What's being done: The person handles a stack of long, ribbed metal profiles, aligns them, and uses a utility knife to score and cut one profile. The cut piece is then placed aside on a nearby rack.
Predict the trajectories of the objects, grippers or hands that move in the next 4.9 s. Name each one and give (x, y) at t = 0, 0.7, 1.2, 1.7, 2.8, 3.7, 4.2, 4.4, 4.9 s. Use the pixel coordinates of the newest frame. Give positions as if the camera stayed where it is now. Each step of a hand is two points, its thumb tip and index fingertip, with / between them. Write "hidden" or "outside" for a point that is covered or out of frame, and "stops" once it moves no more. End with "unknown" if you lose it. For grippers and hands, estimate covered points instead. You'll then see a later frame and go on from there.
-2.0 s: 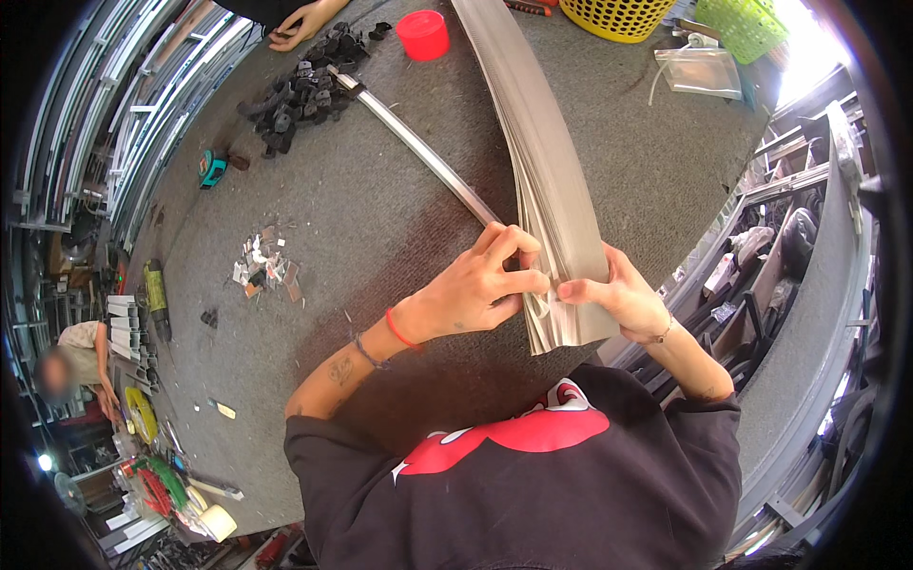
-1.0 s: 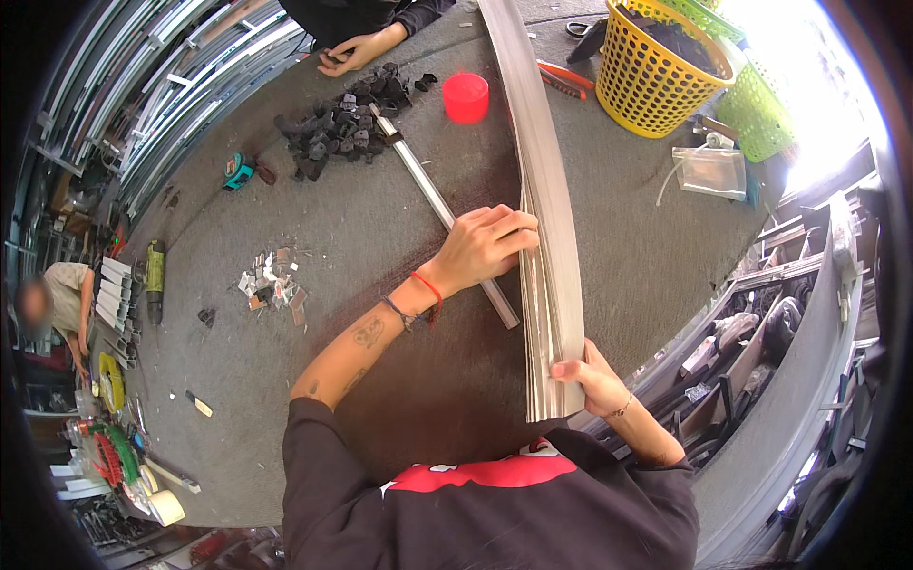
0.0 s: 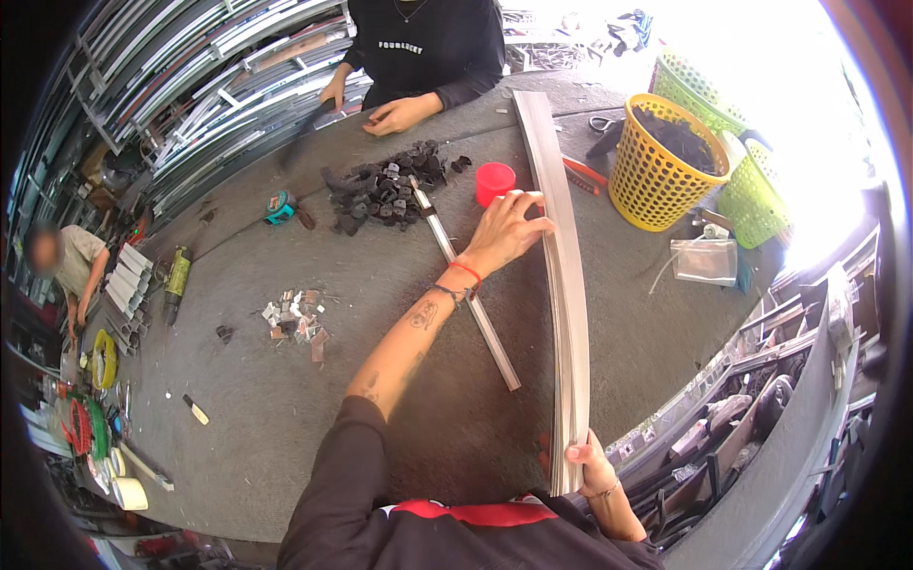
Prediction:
long beige pleated stack of strips: (565, 259) (546, 282) (558, 302) (568, 311) (553, 323) (550, 324) (548, 338) (546, 346) (539, 351)
left hand: (537, 235)/(546, 229) (504, 398)/(498, 397) (540, 411)/(573, 423) (541, 415)/(566, 416) (537, 445)/(554, 446) (541, 490)/(581, 451) (544, 506)/(553, 498) (539, 500)/(544, 497) (540, 493)/(551, 480)
right hand: (565, 450)/(548, 429) (558, 410)/(548, 395) (576, 407)/(558, 389) (612, 412)/(596, 398) (578, 440)/(574, 412) (584, 445)/(570, 433) (601, 438)/(585, 425) (585, 452)/(573, 434) (564, 470)/(548, 471)

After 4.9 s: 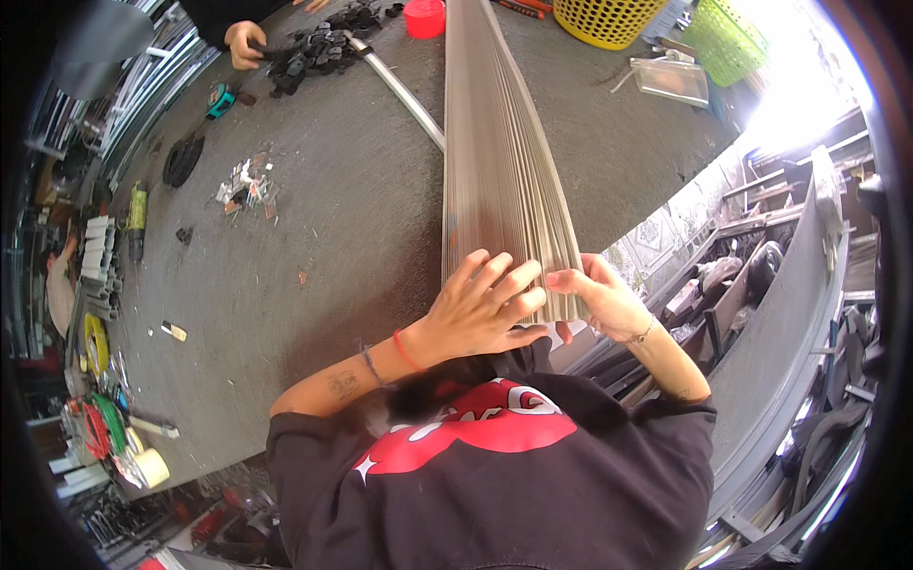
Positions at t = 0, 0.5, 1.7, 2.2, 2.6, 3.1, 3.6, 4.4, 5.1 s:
long beige pleated stack of strips: (495, 140) (487, 140) (479, 141) (472, 139) (470, 136) (472, 143) (469, 145) (429, 113) (346, 407)
left hand: (532, 316)/(539, 290) (528, 312)/(539, 309) (521, 319)/(507, 299) (515, 322)/(508, 314) (522, 327)/(502, 311) (526, 310)/(533, 291) (522, 317)/(524, 314) (450, 227)/(414, 173) (347, 538)/(307, 531)
right hand: (552, 276)/(536, 284) (556, 280)/(538, 268) (551, 267)/(530, 273) (541, 269)/(528, 269) (537, 266)/(523, 275) (552, 285)/(530, 286) (557, 282)/(544, 285) (469, 376)/(463, 352) (398, 185)/(359, 149)

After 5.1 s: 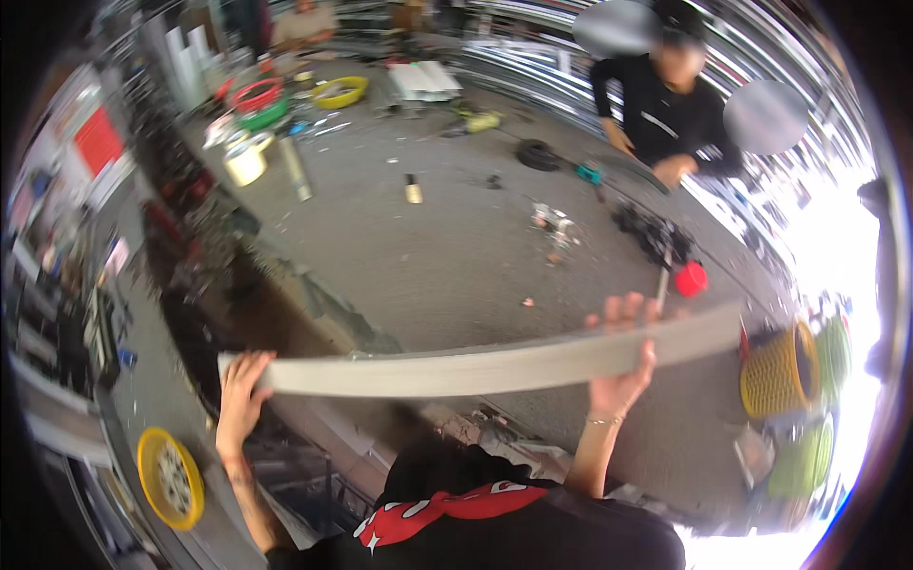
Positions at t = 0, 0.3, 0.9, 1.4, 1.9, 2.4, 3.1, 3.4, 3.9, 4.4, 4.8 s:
long beige pleated stack of strips: (478, 370) (430, 357) (342, 373) (375, 401) (385, 397) (421, 408) (318, 369) (253, 353) (171, 233) (145, 267) (152, 298)
left hand: (273, 395)/(274, 353) (420, 391)/(400, 355) (354, 410)/(342, 378) (366, 421)/(352, 395) (343, 416)/(336, 412) (373, 468)/(365, 464) (335, 403)/(330, 364) (302, 381)/(300, 369) (202, 268)/(186, 272) (157, 263)/(149, 282) (161, 293)/(145, 304)
right hand: (641, 341)/(640, 307) (434, 342)/(462, 313) (331, 403)/(327, 374) (363, 419)/(367, 398) (399, 389)/(407, 378) (433, 388)/(440, 376) (302, 356)/(301, 347) (230, 218)/(223, 228) (170, 138)/(149, 144) (123, 212)/(120, 220) (146, 248)/(151, 251)

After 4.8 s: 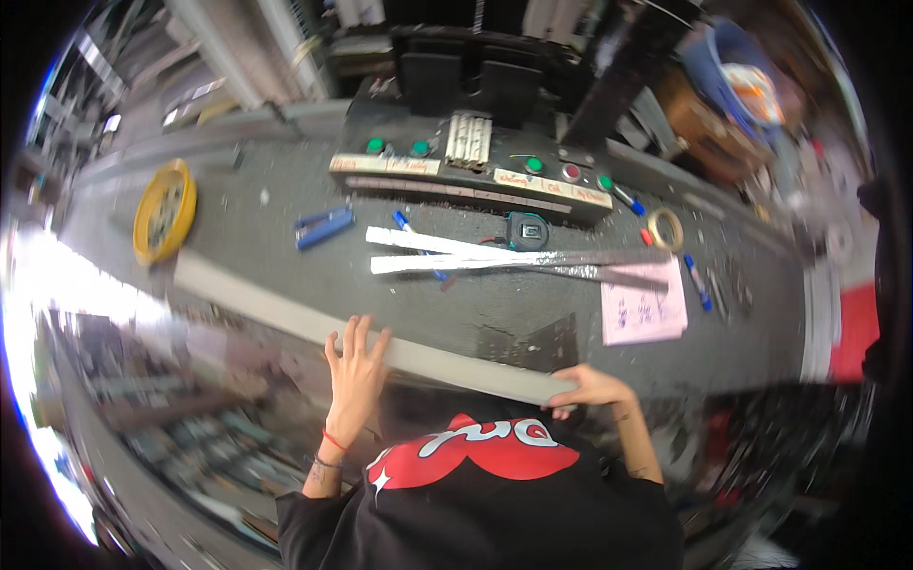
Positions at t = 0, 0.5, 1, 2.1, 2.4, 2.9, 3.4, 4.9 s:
long beige pleated stack of strips: (388, 352) (431, 351) (489, 372) (503, 371) (506, 373) (521, 372) (528, 366) (528, 361)
left hand: (388, 370)/(389, 331) (530, 392)/(531, 373) (567, 394)/(570, 387) (592, 400)/(603, 388) (617, 392)/(630, 375) (613, 398)/(625, 383) (615, 394)/(626, 377) (593, 401)/(605, 402)
right hand: (552, 400)/(545, 399) (564, 378)/(560, 390) (609, 384)/(605, 398) (611, 377)/(603, 384) (616, 363)/(612, 377) (616, 365)/(612, 380) (621, 370)/(613, 379) (629, 373)/(610, 374)

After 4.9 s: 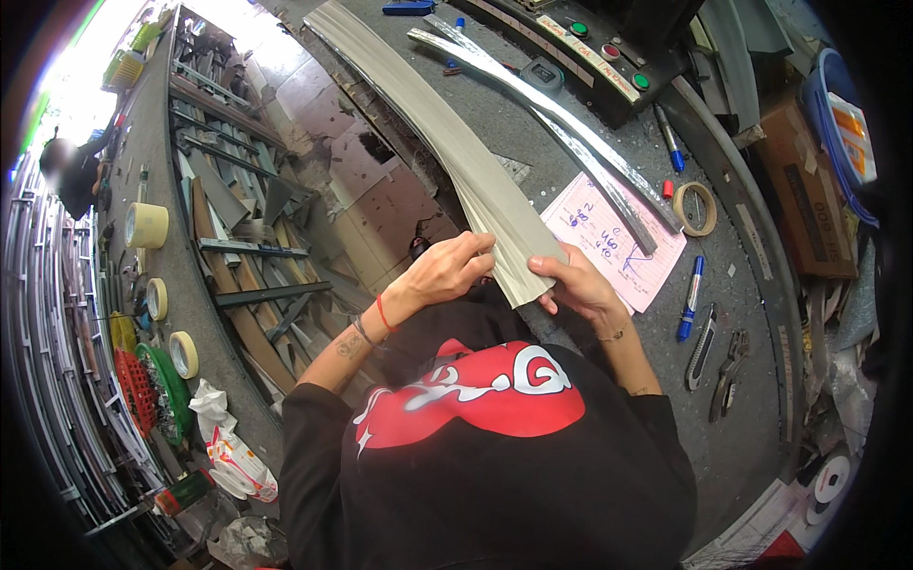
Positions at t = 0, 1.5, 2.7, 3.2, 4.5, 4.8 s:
left hand: (483, 269)/(484, 260) (476, 259)/(485, 255) (470, 265)/(494, 246) (475, 269)/(495, 243) (463, 270)/(488, 250) (466, 270)/(489, 252)
right hand: (532, 259)/(520, 257) (551, 251)/(544, 235) (548, 253)/(541, 240) stops

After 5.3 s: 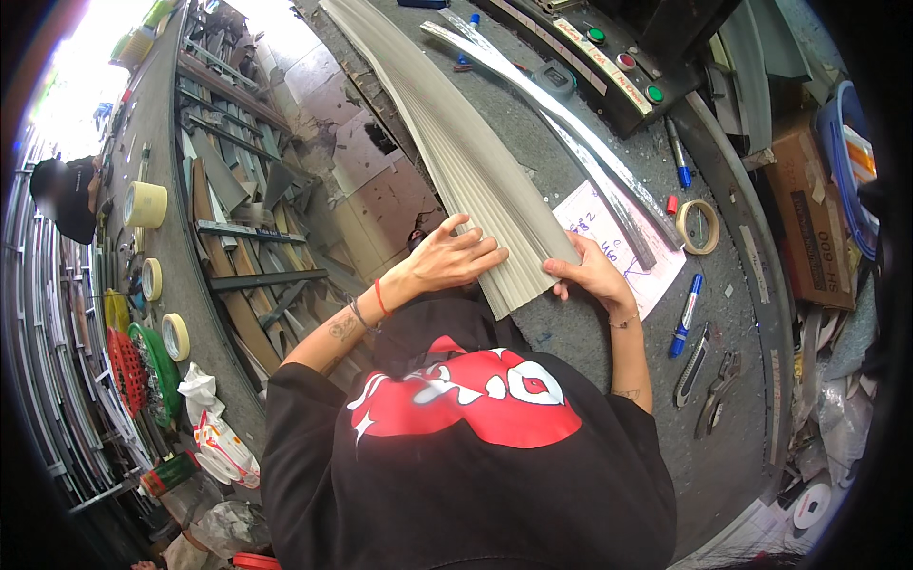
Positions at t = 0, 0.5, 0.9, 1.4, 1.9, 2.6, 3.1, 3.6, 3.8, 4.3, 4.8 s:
long beige pleated stack of strips: (451, 133) (449, 132) (447, 132) (449, 138) (447, 138) (446, 134) (461, 149) (447, 144) (437, 143) (436, 142) (425, 140)
right hand: (544, 263)/(541, 248) (544, 263)/(542, 249) (543, 265)/(539, 248) (542, 267)/(537, 248) (542, 266)/(535, 247) (546, 265)/(545, 255) (547, 259)/(547, 251) (514, 280)/(513, 256) (509, 284)/(509, 263) (502, 291)/(503, 261) (498, 293)/(493, 264)

